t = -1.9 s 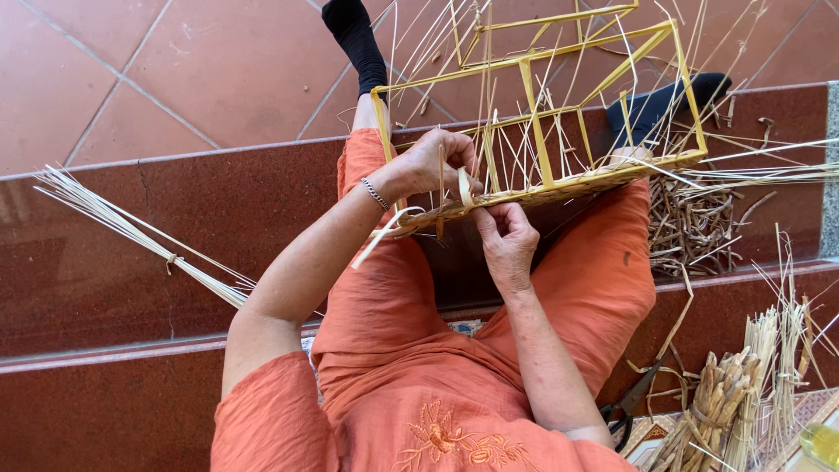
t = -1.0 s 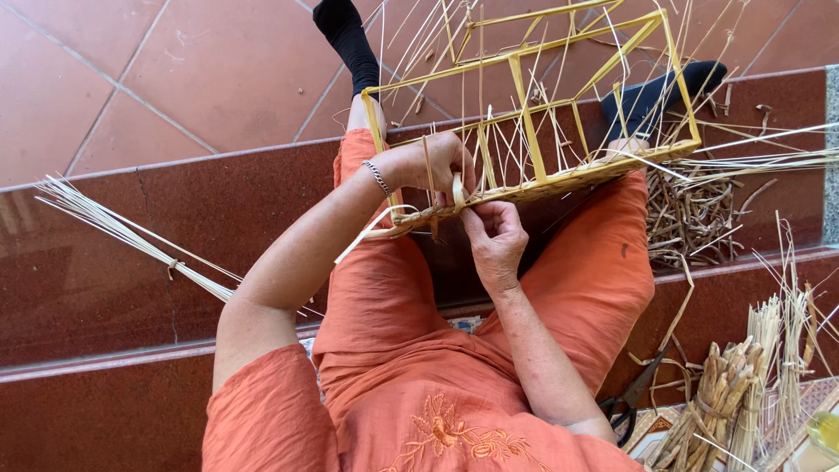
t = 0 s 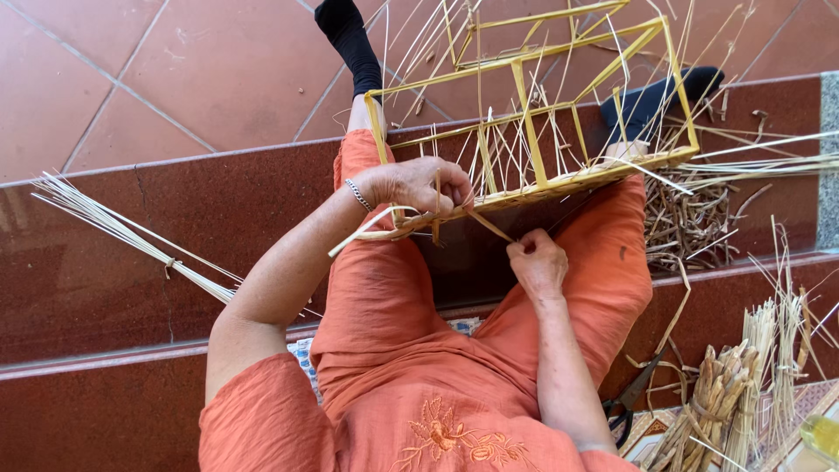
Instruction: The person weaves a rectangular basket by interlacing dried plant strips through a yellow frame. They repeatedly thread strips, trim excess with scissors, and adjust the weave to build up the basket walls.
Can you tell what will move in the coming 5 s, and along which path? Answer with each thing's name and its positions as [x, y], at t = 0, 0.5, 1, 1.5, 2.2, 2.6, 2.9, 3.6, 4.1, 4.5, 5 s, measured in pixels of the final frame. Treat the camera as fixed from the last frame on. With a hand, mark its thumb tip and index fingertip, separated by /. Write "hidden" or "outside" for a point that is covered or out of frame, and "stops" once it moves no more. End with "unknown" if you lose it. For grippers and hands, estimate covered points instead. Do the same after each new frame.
flat dried plant strip: [490, 226] [479, 211] [491, 254] [470, 204] [458, 190] [479, 192] [468, 186] [495, 227] [499, 196] [481, 136] [478, 150]
left hand: [448, 209]/[465, 208] [455, 186]/[456, 194] [443, 161]/[459, 171] [460, 204]/[470, 186] [462, 202]/[463, 189] [476, 192]/[471, 188] [462, 197]/[476, 194] [456, 195]/[472, 194] [477, 208]/[478, 200] [476, 163]/[474, 126] [465, 164]/[479, 149]
right hand: [519, 239]/[527, 234] [478, 210]/[492, 218] [490, 236]/[484, 217] [474, 212]/[473, 227] [475, 206]/[484, 214] [475, 208]/[486, 210] [471, 210]/[479, 209] [522, 244]/[525, 246] [531, 196]/[529, 195] [508, 205]/[510, 203] [479, 212]/[485, 214]

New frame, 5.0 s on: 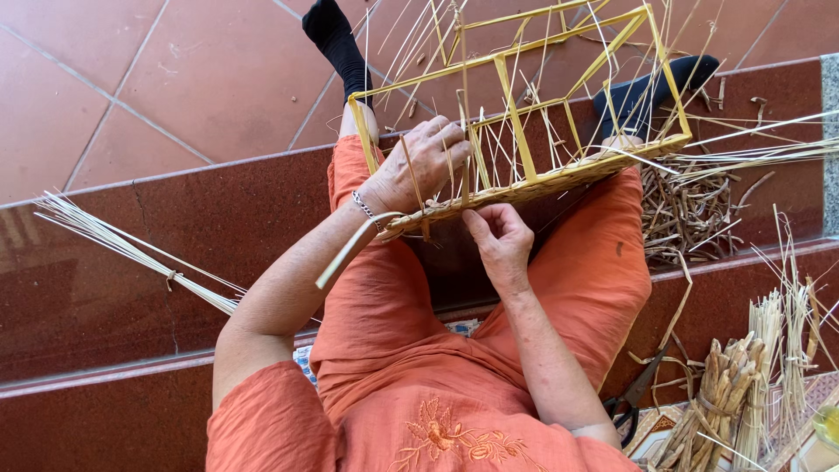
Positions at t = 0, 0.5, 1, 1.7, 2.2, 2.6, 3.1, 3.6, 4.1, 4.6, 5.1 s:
flat dried plant strip: [465, 151] [461, 191] [466, 154] [456, 208] [488, 224] [465, 222] [451, 200] [450, 192] [458, 195] [460, 198] [465, 208]
left hand: [453, 166]/[466, 150] [458, 205]/[476, 129] [396, 222]/[426, 171] [434, 205]/[424, 200] [407, 217]/[425, 185] [423, 180]/[429, 163] [450, 207]/[454, 190] [451, 196]/[456, 190] [458, 207]/[463, 195] stops
right hand: [470, 212]/[476, 215] [457, 217]/[469, 207] [463, 215]/[465, 192] [464, 221]/[468, 224] [503, 220]/[495, 210] [482, 230]/[480, 241] [464, 199]/[459, 215] [469, 217]/[474, 219] [465, 212]/[476, 218] [466, 214]/[477, 214] [473, 215]/[478, 217]

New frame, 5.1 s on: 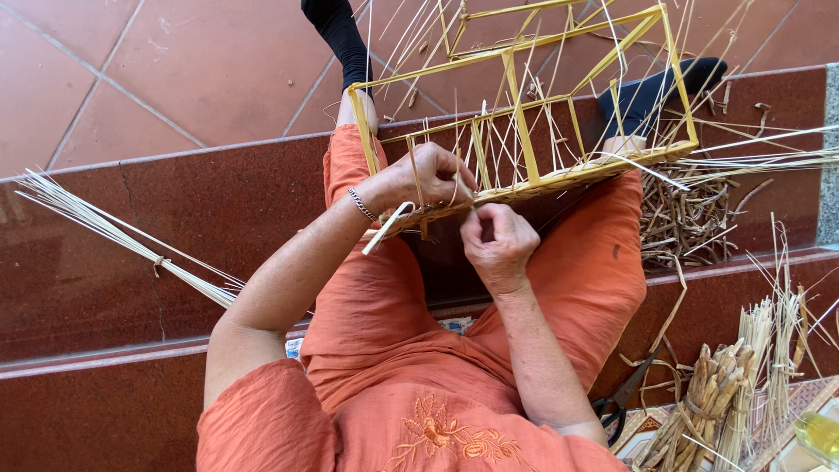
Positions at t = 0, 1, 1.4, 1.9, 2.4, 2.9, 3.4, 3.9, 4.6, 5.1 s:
flat dried plant strip: [471, 203] [455, 254] [464, 154] [461, 168] [468, 189] [475, 188] [468, 187] [471, 187] [485, 214] [500, 218]
left hand: [464, 196]/[469, 189] [459, 209]/[469, 192] [464, 166]/[469, 138] [450, 157]/[461, 140] [470, 191]/[473, 185] [472, 189]/[478, 185] [469, 193]/[486, 181] [469, 196]/[474, 191] [461, 197]/[485, 184] [467, 175]/[469, 186]
right hand: [478, 211]/[483, 212] [465, 211]/[467, 210] [491, 208]/[492, 211] [485, 203]/[493, 212] [482, 204]/[490, 214] [483, 205]/[492, 208] [480, 205]/[485, 206] [480, 206]/[489, 205] [493, 224]/[497, 228] [534, 238]/[536, 237]

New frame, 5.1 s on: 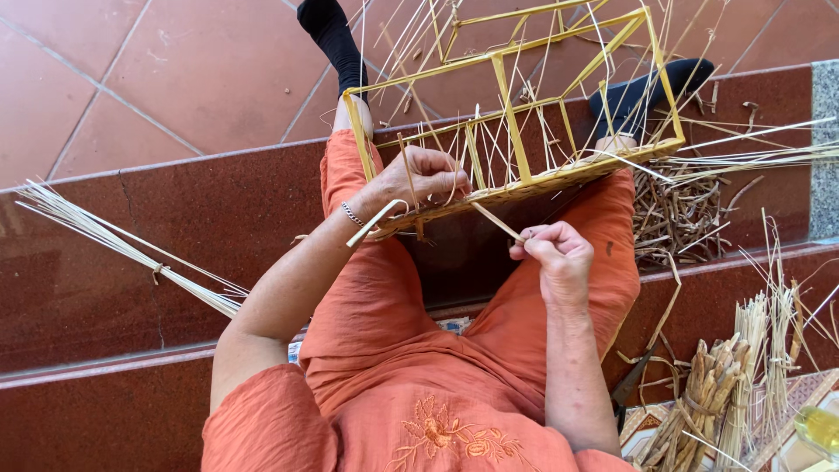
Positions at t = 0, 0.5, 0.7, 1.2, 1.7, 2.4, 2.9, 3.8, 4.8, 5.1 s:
flat dried plant strip: [497, 222] [492, 178] [474, 152] [467, 165] [474, 190] [479, 183] [496, 217] [485, 167] [493, 186] [496, 186]
left hand: [463, 179]/[466, 190] [483, 192]/[481, 193] [464, 171]/[468, 147] [452, 169]/[459, 158] [469, 190]/[475, 179] [472, 194]/[487, 178] [478, 198]/[482, 189] [488, 168]/[486, 164] [491, 196]/[482, 190] [490, 196]/[486, 189]
right hand: [531, 240]/[532, 240] [507, 183]/[510, 182] [502, 204]/[504, 204] [479, 204]/[487, 211] [479, 203]/[488, 210] [481, 207]/[485, 209] [513, 229]/[508, 229] [498, 204]/[504, 208] [496, 202]/[508, 205] [496, 203]/[505, 200]

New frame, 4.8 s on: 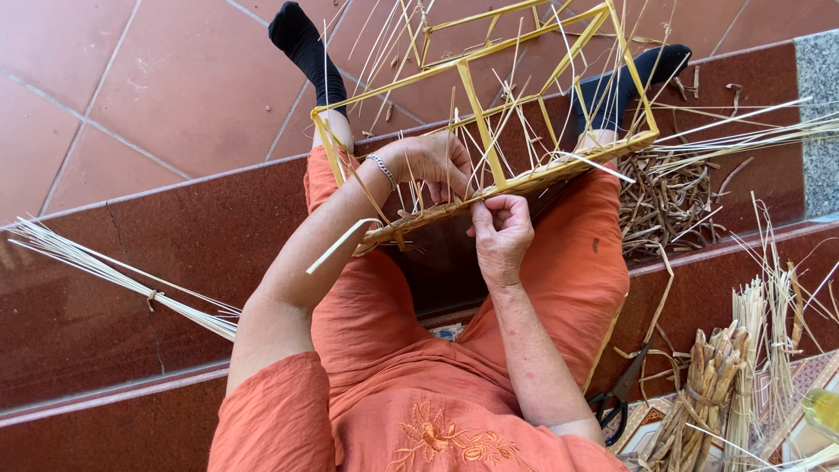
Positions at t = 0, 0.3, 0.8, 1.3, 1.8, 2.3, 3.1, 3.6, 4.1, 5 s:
yellow-framed rectangular basket: [485, 127] [486, 126] [487, 128] [483, 126] [481, 128] [485, 145] [467, 133] [488, 134] [487, 132] [470, 125]
black-handled scissors: [620, 392] [620, 392] [620, 392] [620, 392] [620, 392] [620, 392] [674, 393] [639, 416] [405, 369] [250, 305]
flat dried plant strip: [472, 185] [476, 185] [480, 193] [476, 216] hidden hidden hidden hidden hidden hidden
left hand: [471, 195]/[461, 190] [471, 195]/[467, 189] [466, 198]/[473, 193] [467, 176]/[465, 187] [372, 211]/[379, 199] [410, 209]/[411, 207] [394, 195]/[395, 192] [411, 205]/[414, 205] [426, 202]/[422, 201] [430, 200]/[427, 199]
right hand: [478, 201]/[489, 203] [476, 202]/[485, 198] [484, 206]/[487, 209] [482, 225]/[487, 227] [572, 269]/[576, 267] [621, 367]/[628, 366] [606, 383]/[627, 384] [642, 407]/[675, 407] [581, 367]/[599, 301] [497, 281]/[512, 222]

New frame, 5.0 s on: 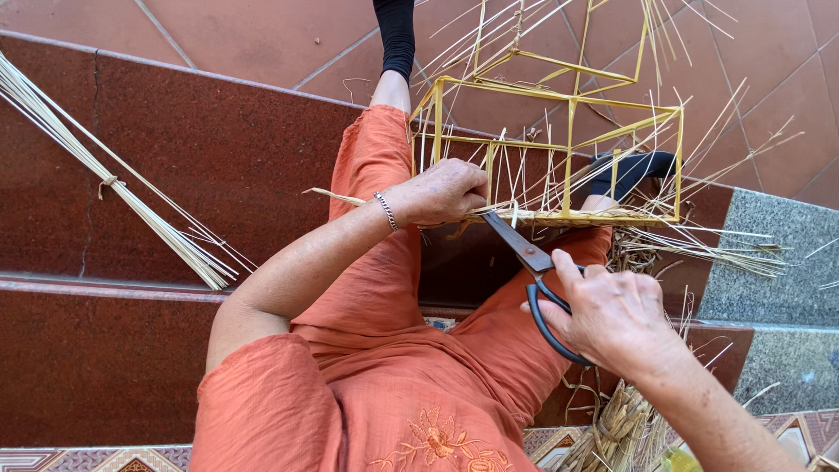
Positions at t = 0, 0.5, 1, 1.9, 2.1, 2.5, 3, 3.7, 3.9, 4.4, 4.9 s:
black-handled scissors: [537, 265] [560, 312] [587, 421] [477, 407] [465, 379] [470, 352] [470, 361] [470, 358] [467, 375] [583, 408] [541, 438]
left hand: [480, 202]/[476, 200] [468, 181]/[473, 173] [414, 218]/[406, 213] [429, 221]/[425, 225] [429, 226]/[425, 230] [431, 231]/[424, 234] [427, 233]/[422, 236] [422, 230]/[419, 234] [413, 229]/[417, 232] [407, 212]/[408, 205] [427, 185]/[421, 176]
right hand: [540, 300]/[563, 253] [569, 326]/[579, 281] [579, 401]/[588, 399] [527, 336]/[500, 301] [513, 318]/[492, 289] [511, 309]/[497, 282] [498, 307]/[488, 296] [495, 307]/[487, 288] [495, 315]/[484, 300] [582, 382]/[586, 373] [551, 393]/[546, 395]

